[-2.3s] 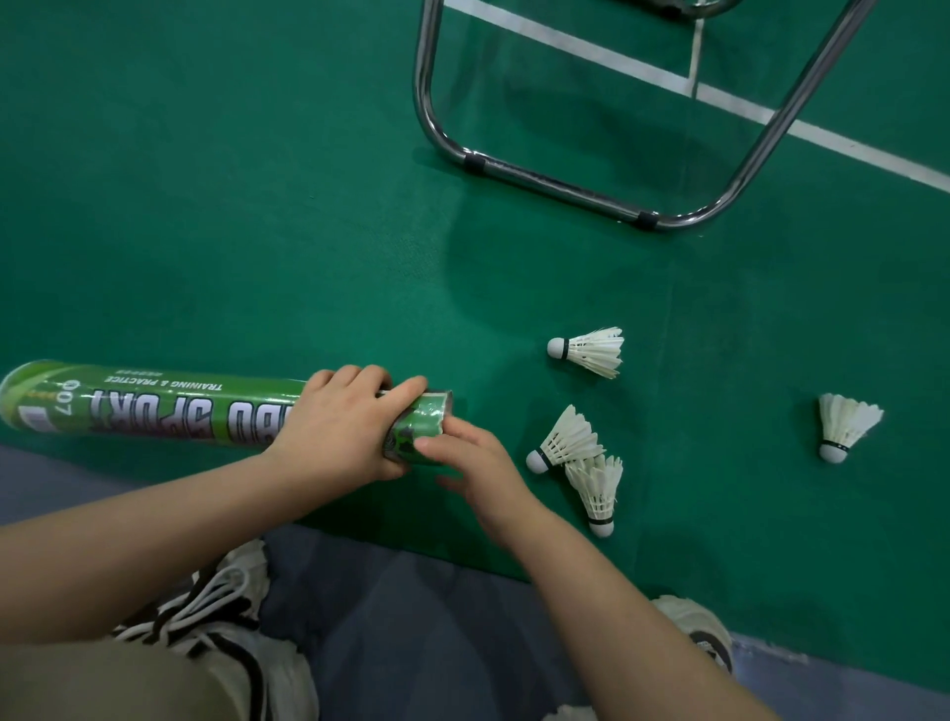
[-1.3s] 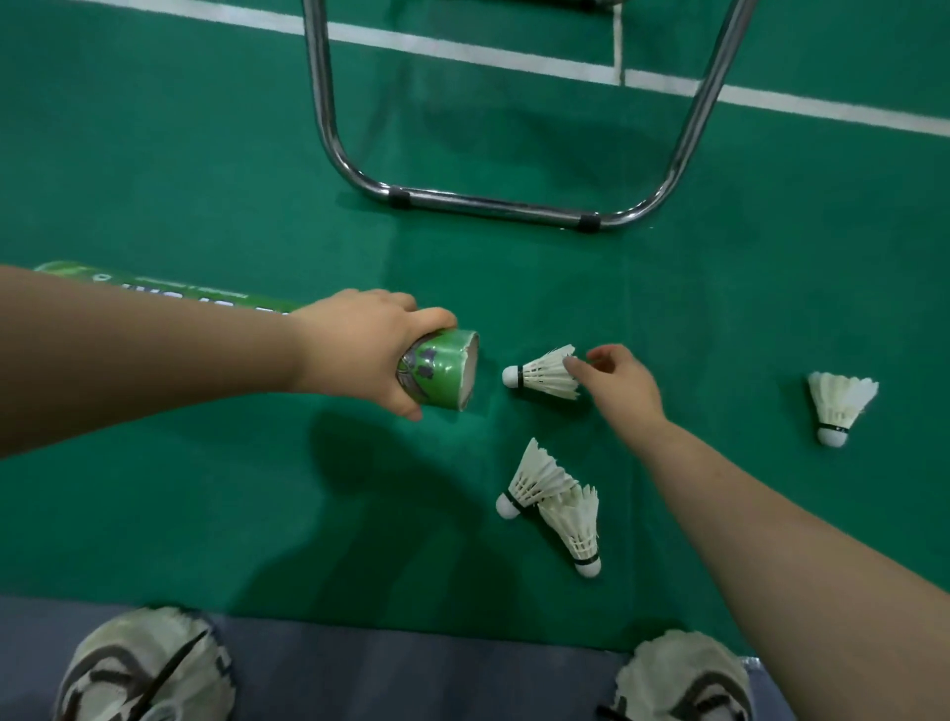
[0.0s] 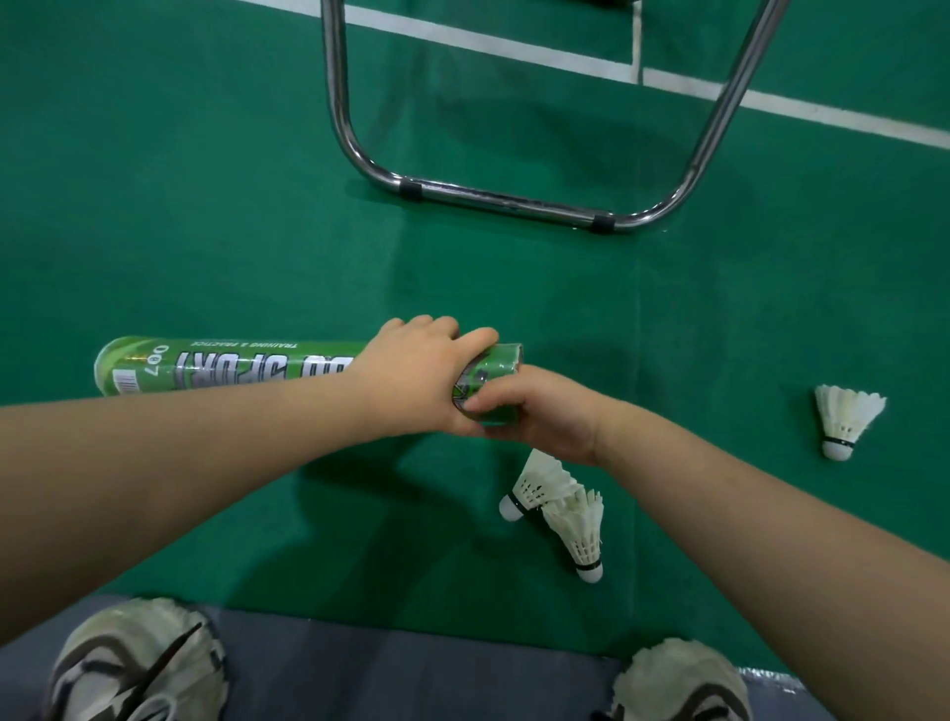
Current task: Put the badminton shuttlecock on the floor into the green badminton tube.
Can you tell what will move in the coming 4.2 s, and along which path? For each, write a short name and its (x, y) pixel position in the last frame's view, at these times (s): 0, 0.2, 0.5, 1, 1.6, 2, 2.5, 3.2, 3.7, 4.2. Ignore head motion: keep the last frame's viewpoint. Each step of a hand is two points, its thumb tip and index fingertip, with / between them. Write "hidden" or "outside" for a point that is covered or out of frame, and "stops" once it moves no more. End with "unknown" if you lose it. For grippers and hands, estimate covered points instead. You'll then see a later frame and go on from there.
green shuttlecock tube: (309, 372) (300, 377) (280, 386) (282, 392) (332, 398) (354, 396) (330, 426) (352, 437) (457, 396) (632, 415)
white feather shuttlecock: (536, 483) (536, 483) (532, 485) (545, 395) hidden hidden hidden hidden hidden hidden
white feather shuttlecock: (579, 532) (579, 532) (579, 532) (579, 532) (579, 532) (579, 532) (565, 502) hidden hidden hidden
left hand: (494, 426)/(495, 334) (488, 420)/(487, 330) (469, 430)/(468, 340) (469, 437)/(470, 351) (519, 440)/(518, 346) (538, 442)/(541, 351) (519, 470)/(515, 382) (548, 450)/(531, 355) (639, 433)/(634, 345) (794, 462)/(768, 378)
right hand: (465, 403)/(441, 380) (507, 326)/(489, 360) (520, 449)/(547, 451) (574, 365)/(554, 399) (515, 374)/(487, 380) (563, 353)/(540, 373) (564, 478)/(569, 486) (537, 371)/(517, 387) (620, 407)/(615, 399) (828, 346)/(844, 383)

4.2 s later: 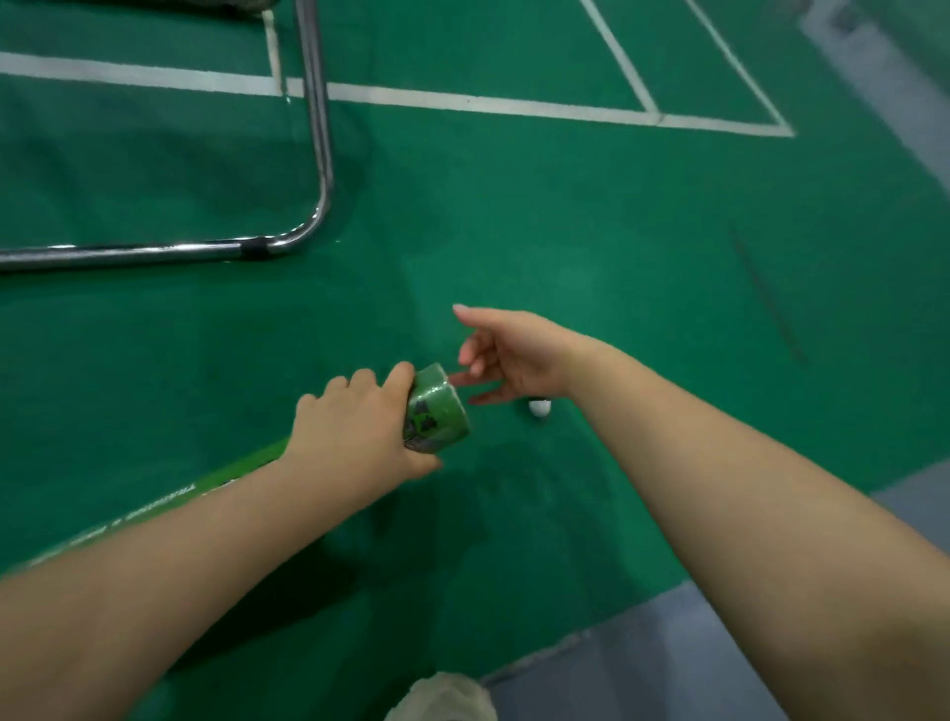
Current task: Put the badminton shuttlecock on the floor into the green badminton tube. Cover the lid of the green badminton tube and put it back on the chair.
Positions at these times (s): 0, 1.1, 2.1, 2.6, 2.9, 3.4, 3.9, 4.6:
green shuttlecock tube: (252, 473) (75, 561) outside hidden outside outside outside hidden
white feather shuttlecock: (539, 398) (311, 369) hidden hidden hidden hidden hidden hidden
left hand: (446, 452)/(409, 373) (307, 483)/(225, 406) unknown
right hand: (446, 325)/(464, 359) (328, 306)/(357, 370) unknown

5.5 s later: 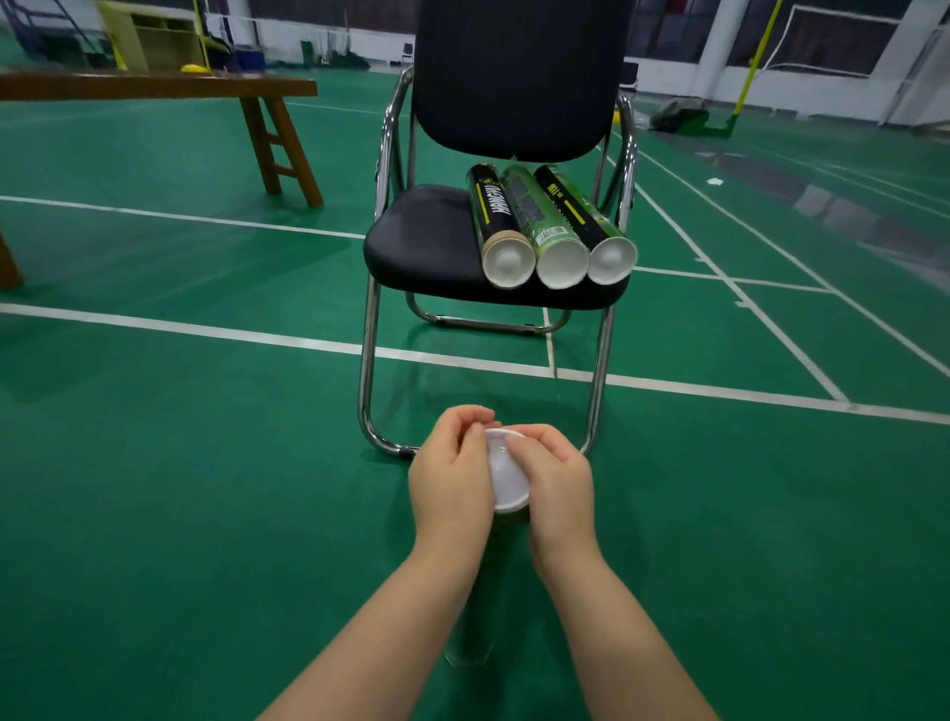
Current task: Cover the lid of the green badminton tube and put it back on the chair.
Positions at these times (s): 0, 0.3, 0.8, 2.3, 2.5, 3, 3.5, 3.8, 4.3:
green shuttlecock tube: (487, 583) (482, 579) (483, 570) (420, 331) (388, 223) (455, 216) (457, 209) stops
white plastic tube lid: (503, 470) (498, 464) (494, 463) (458, 336) (460, 246) (467, 249) (459, 254) hidden hidden
left hand: (474, 425)/(498, 421) (468, 431)/(483, 409) (462, 433)/(477, 402) (525, 289)/(495, 300) (517, 207)/(502, 212) (493, 214)/(475, 209) (463, 223)/(468, 220) (467, 216)/(460, 195) (485, 204)/(483, 193)
right hand: (496, 432)/(494, 440) (503, 423)/(506, 409) (486, 458)/(468, 435) (402, 395)/(436, 299) (404, 292)/(441, 206) (451, 261)/(457, 213) (479, 252)/(470, 226) (464, 253)/(479, 203) (479, 231)/(492, 226)

